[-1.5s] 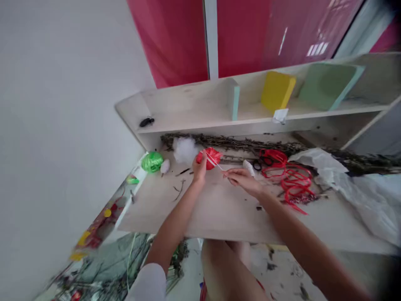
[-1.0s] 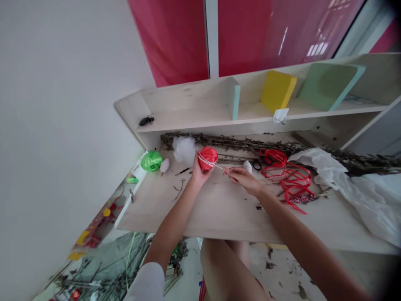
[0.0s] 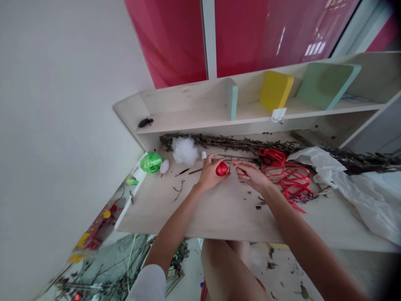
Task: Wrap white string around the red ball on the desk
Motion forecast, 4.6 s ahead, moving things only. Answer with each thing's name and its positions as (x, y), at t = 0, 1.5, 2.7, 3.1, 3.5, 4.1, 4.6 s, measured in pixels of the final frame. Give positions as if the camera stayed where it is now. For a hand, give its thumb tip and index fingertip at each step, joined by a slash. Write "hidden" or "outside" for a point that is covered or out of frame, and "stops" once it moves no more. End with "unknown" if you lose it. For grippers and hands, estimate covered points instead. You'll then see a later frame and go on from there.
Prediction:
red twine ball: (222, 169) (209, 159) (225, 181) (224, 173) (223, 171) (217, 164) (209, 160)
white string: (231, 165) (216, 168) (227, 181) (232, 171) (229, 168) (230, 163) (227, 162)
left hand: (229, 175)/(226, 160) (201, 149)/(204, 150) (233, 184)/(229, 177) (232, 184)/(228, 165) (223, 173)/(225, 163) (223, 164)/(216, 154) (217, 159)/(206, 153)
right hand: (235, 164)/(235, 167) (218, 177)/(219, 183) (228, 166)/(233, 174) (230, 165)/(234, 170) (229, 167)/(230, 169) (234, 168)/(234, 159) (243, 165)/(239, 163)

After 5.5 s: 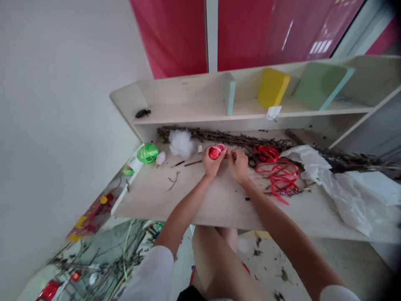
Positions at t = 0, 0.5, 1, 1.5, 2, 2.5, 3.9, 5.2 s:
red twine ball: (217, 151) (215, 149) (218, 151) (216, 150) (209, 150) (215, 158) (219, 155) (203, 150)
white string: (224, 150) (220, 149) (220, 155) (216, 154) (216, 158) (210, 158) (228, 154) (220, 154)
left hand: (224, 150)/(215, 146) (222, 149)/(214, 144) (216, 144)/(216, 144) (206, 141)/(214, 140) (198, 140)/(213, 142) (215, 148)/(215, 151) (229, 160)/(221, 148) (197, 140)/(199, 141)
right hand: (229, 151)/(228, 155) (226, 154)/(227, 160) (218, 159)/(221, 168) (216, 163)/(218, 171) (222, 159)/(226, 167) (225, 160)/(229, 160) (231, 154)/(230, 159) (225, 155)/(228, 160)

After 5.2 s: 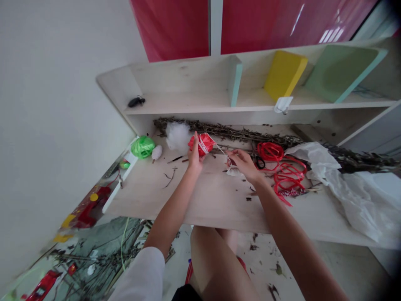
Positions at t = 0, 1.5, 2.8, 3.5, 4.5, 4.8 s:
red twine ball: (202, 145) (210, 146) (204, 146) (223, 157) (213, 148) (213, 148)
white string: (221, 150) (226, 147) (216, 155) (233, 153) (216, 154) (215, 154)
left hand: (195, 134)/(198, 135) (217, 143)/(209, 139) (193, 134)/(210, 140) (231, 169)/(227, 148) (209, 137)/(211, 138) (200, 137)/(212, 139)
right hand: (226, 152)/(230, 157) (234, 147)/(238, 158) (225, 155)/(228, 165) (237, 149)/(238, 154) (216, 162)/(221, 172) (221, 158)/(223, 169)

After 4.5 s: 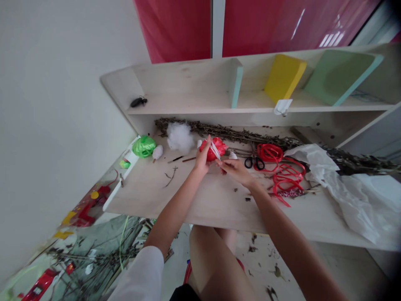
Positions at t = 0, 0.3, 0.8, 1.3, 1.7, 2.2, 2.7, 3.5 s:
red twine ball: (214, 149) (213, 148) (214, 151) (227, 170) (227, 159) (207, 148) (210, 149) (213, 150)
white string: (216, 154) (216, 155) (223, 159) (226, 172) (235, 157) (223, 150) (216, 156) (213, 155)
left hand: (210, 137)/(212, 139) (200, 137)/(213, 140) (205, 135)/(218, 141) (234, 165)/(230, 163) (235, 168)/(232, 151) (215, 142)/(207, 142) (216, 142)/(210, 144) (210, 139)/(210, 139)
right hand: (217, 162)/(221, 172) (221, 159)/(223, 170) (227, 156)/(233, 163) (238, 147)/(237, 155) (234, 149)/(235, 156) (232, 153)/(233, 160) (216, 163)/(221, 171) (217, 162)/(220, 168)

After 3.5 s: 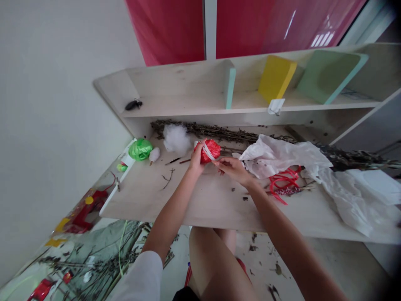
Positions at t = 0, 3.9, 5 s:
white string: (211, 156) (220, 166) (221, 156)
white plastic bag: (321, 173) (343, 177) (346, 179)
right hand: (213, 163)/(217, 169) (373, 159)/(394, 166) (229, 151)/(230, 154)

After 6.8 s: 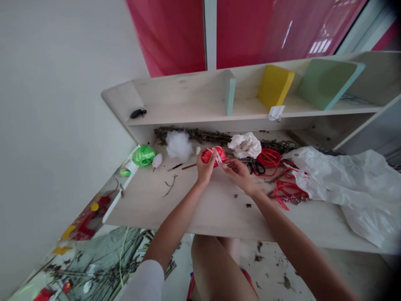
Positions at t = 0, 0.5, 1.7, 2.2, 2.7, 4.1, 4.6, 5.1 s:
red twine ball: (214, 156) (213, 155) (216, 157) (214, 158) (206, 156) (226, 169) stops
white string: (219, 161) (219, 161) (218, 161) (215, 161) (213, 164) (233, 169) stops
left hand: (215, 150)/(210, 150) (220, 156)/(211, 148) (206, 148)/(211, 154) (197, 148)/(212, 147) (195, 148)/(208, 148) (233, 174)/(231, 161) (233, 181)/(233, 162) (233, 179)/(233, 160)
right hand: (222, 165)/(224, 165) (223, 167)/(225, 174) (217, 171)/(219, 177) (219, 170)/(220, 172) (219, 168)/(223, 175) (235, 158)/(232, 159) (231, 161)/(230, 163) (232, 160)/(231, 162)

